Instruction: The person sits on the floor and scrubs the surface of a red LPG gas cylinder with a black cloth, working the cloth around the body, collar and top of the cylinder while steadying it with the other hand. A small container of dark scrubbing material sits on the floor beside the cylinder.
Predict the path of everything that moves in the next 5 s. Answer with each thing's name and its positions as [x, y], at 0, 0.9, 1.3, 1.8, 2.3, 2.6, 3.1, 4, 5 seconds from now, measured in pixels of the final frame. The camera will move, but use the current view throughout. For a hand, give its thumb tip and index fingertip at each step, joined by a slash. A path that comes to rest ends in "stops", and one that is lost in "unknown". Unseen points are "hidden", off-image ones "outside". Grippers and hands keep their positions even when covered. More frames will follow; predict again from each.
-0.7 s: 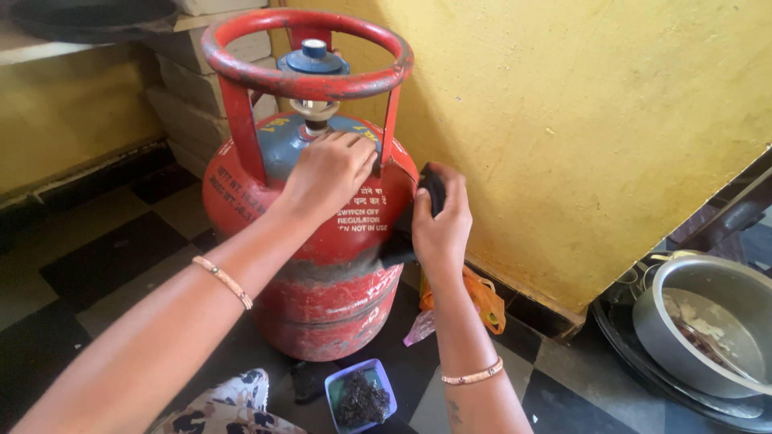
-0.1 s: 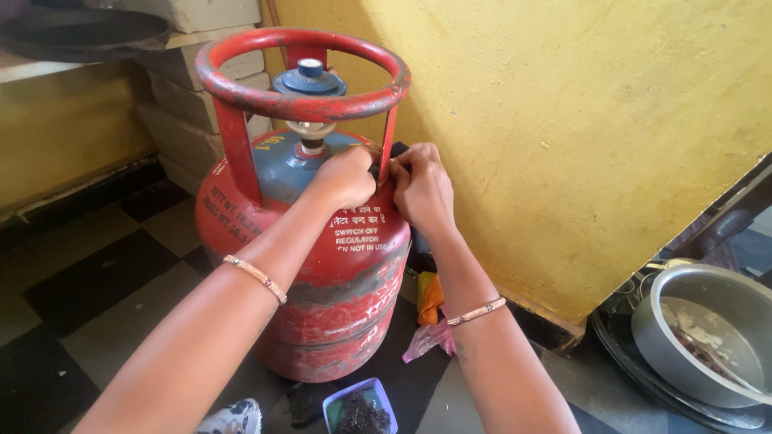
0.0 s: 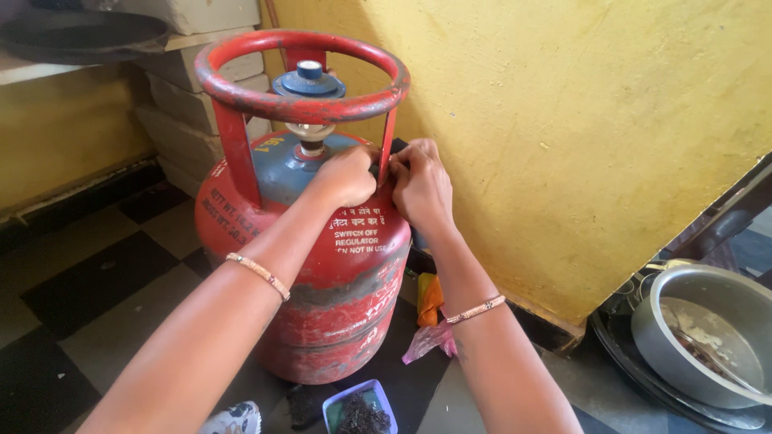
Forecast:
black cloth: [399, 157] [405, 175] [411, 194] [406, 188] [412, 162] [413, 180] [437, 230] [335, 224] [369, 221]
left hand: [367, 177]/[386, 158] [368, 159]/[383, 152] [379, 194]/[381, 140] [375, 186]/[376, 131] [385, 150]/[385, 115] [381, 127]/[382, 102] [361, 127]/[367, 108] [328, 179]/[312, 165] [375, 166]/[377, 170]
right hand: [395, 163]/[398, 162] [395, 169]/[397, 164] [405, 184]/[411, 158] [400, 185]/[398, 162] [399, 140]/[399, 138] [403, 115]/[406, 118] [427, 178]/[435, 166] [457, 155]/[454, 142] [468, 158]/[458, 151]

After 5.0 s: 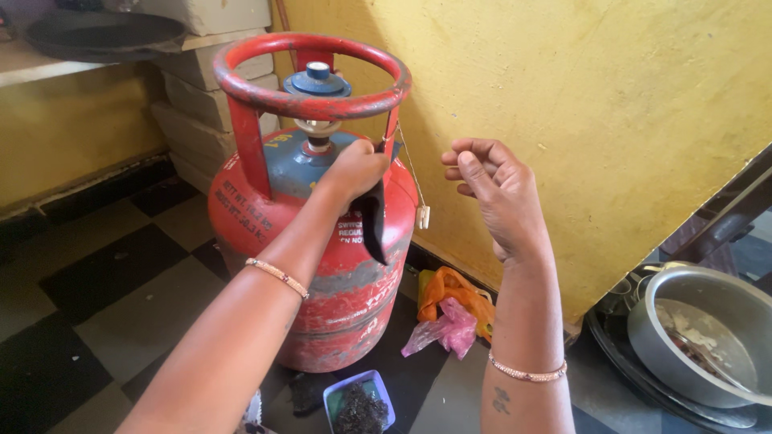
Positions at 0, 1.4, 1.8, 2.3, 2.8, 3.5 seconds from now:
black cloth: [372, 215] [448, 234] [343, 211] [319, 161] [326, 155] [323, 214]
left hand: [378, 163]/[380, 167] [289, 210]/[302, 184] [236, 163]/[234, 157] [187, 165]/[219, 136] [184, 167]/[207, 136] [258, 142]/[231, 114]
right hand: [464, 155]/[456, 149] [467, 177]/[456, 179] [325, 213]/[341, 200] [286, 191]/[271, 180] [283, 180]/[262, 174] [286, 242]/[290, 209]

